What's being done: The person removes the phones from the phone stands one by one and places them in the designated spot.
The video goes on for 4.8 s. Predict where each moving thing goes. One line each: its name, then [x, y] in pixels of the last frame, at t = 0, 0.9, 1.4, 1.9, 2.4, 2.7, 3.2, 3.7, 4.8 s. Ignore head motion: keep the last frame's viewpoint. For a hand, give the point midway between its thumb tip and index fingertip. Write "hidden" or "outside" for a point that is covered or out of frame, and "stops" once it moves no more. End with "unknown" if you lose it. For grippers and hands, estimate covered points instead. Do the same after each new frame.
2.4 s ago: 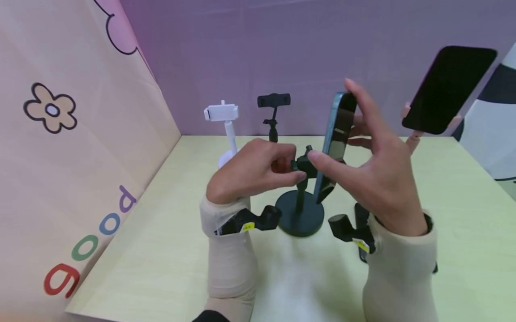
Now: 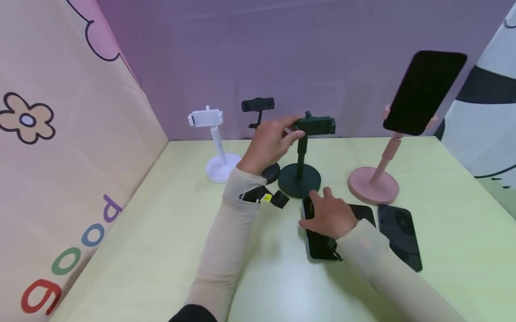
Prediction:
blue-edged smartphone: [320, 233] [324, 230] [328, 230] [333, 230] [334, 230] [339, 233] stops
dark green phone stand: [302, 154] [304, 143] stops
left hand: [305, 126] [299, 120] [298, 119] [298, 119] [298, 118] [301, 113] [330, 113] [393, 114] [390, 96]
right hand: [306, 208] [309, 215] [313, 214] [318, 215] [317, 212] [316, 198] [350, 143] [431, 113] [408, 116]

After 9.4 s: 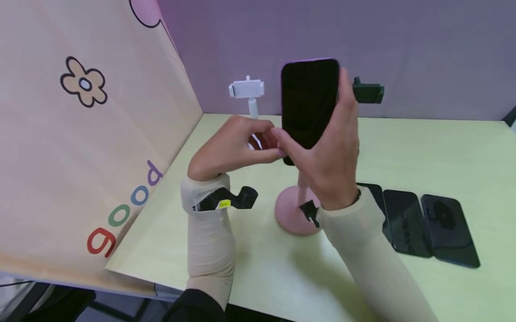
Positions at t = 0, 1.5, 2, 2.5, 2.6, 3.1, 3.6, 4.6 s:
pink phone stand: hidden [304, 174] [304, 174] [304, 173] [304, 174] [303, 173] [277, 161] [248, 141]
purple-edged smartphone: hidden [317, 106] [324, 106] [338, 106] [341, 105] [347, 104] [370, 106] [323, 197]

